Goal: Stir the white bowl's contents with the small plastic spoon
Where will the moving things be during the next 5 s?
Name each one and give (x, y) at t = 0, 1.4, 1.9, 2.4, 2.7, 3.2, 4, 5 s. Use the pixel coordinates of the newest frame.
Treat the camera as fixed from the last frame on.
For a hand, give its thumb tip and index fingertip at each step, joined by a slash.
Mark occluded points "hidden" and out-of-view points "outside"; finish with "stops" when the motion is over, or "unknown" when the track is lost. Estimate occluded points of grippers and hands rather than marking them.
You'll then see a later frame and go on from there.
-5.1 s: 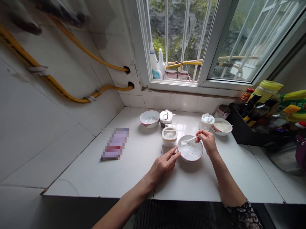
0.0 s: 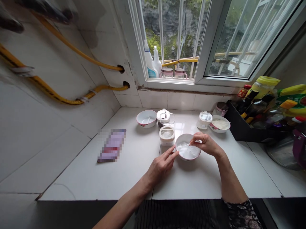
small white plastic spoon: (185, 146) (186, 143) (189, 142) (186, 144) (184, 144) (188, 141) (189, 140) (190, 138)
right hand: (191, 142)/(192, 146) (191, 141)/(187, 145) (192, 139)/(190, 143) (192, 140)/(189, 144) (190, 143)/(188, 148) (194, 137)/(191, 140) (196, 136)/(195, 136) (197, 134)/(196, 135)

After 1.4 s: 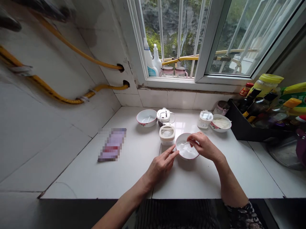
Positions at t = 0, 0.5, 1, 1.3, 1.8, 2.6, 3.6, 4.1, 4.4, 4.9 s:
small white plastic spoon: (186, 142) (189, 142) (186, 143) (184, 144) (188, 140) (189, 139) (190, 137) (179, 128) (175, 130) (189, 135)
right hand: (191, 140)/(187, 144) (192, 139)/(190, 143) (192, 139)/(189, 143) (190, 143)/(187, 147) (194, 137)/(191, 140) (196, 135)/(195, 136) (197, 133)/(196, 135) (185, 128)/(184, 128) (182, 134)/(179, 136) (195, 129)/(193, 131)

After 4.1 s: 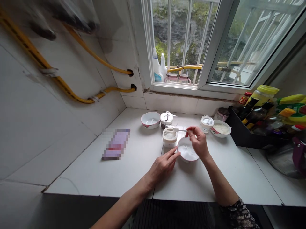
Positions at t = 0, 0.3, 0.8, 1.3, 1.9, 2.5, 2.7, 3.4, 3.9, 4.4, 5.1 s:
small white plastic spoon: (182, 130) (178, 132) (190, 138) (187, 145) (191, 141) (175, 133) (178, 132) (187, 144) (189, 143) (185, 133) (190, 141)
right hand: (188, 131)/(186, 131) (185, 137)/(181, 138) (197, 133)/(195, 134) (192, 138)/(190, 141) (198, 135)/(197, 137) (182, 136)/(178, 136) (185, 135)/(181, 135) (192, 140)/(189, 142) (195, 138)/(193, 139) (193, 131)/(192, 131) (197, 136)/(194, 138)

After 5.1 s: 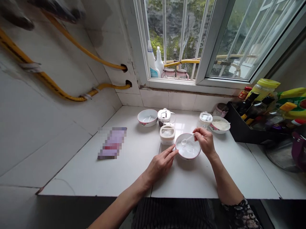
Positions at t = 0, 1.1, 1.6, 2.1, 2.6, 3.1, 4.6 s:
small white plastic spoon: (189, 139) (186, 142) (188, 140) (181, 128) (189, 136) (186, 139) (189, 136)
right hand: (196, 133)/(193, 135) (191, 137)/(188, 139) (195, 135)/(192, 136) (190, 127)/(187, 128) (196, 131)/(193, 133) (192, 136)/(189, 137) (196, 132)/(194, 133)

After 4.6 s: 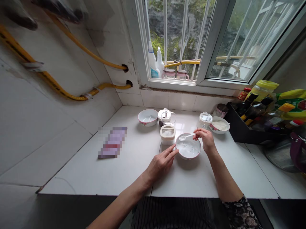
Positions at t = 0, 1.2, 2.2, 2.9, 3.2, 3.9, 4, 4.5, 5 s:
small white plastic spoon: (188, 136) (185, 141) (177, 130) (186, 139) (185, 141) (187, 140) (187, 139) (177, 130) (189, 139)
right hand: (195, 132)/(194, 133) (191, 136)/(188, 138) (185, 130)/(182, 131) (193, 135)/(190, 137) (190, 137)/(187, 138) (195, 136)/(192, 136) (195, 135)/(193, 135) (185, 131)/(182, 132) (196, 134)/(193, 136)

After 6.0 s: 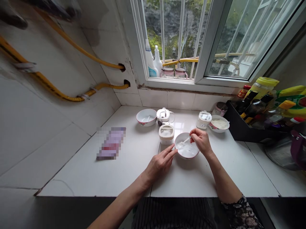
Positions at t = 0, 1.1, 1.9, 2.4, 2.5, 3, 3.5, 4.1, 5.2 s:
small white plastic spoon: (185, 141) (182, 128) (185, 141) (187, 138) (187, 138) (181, 128) (185, 131) (185, 140) (174, 129)
right hand: (192, 136)/(190, 137) (190, 127)/(189, 127) (191, 137)/(188, 138) (195, 133)/(193, 134) (195, 133)/(194, 134) (190, 127)/(188, 127) (195, 129)/(192, 129) (191, 136)/(188, 137) (182, 129)/(179, 131)

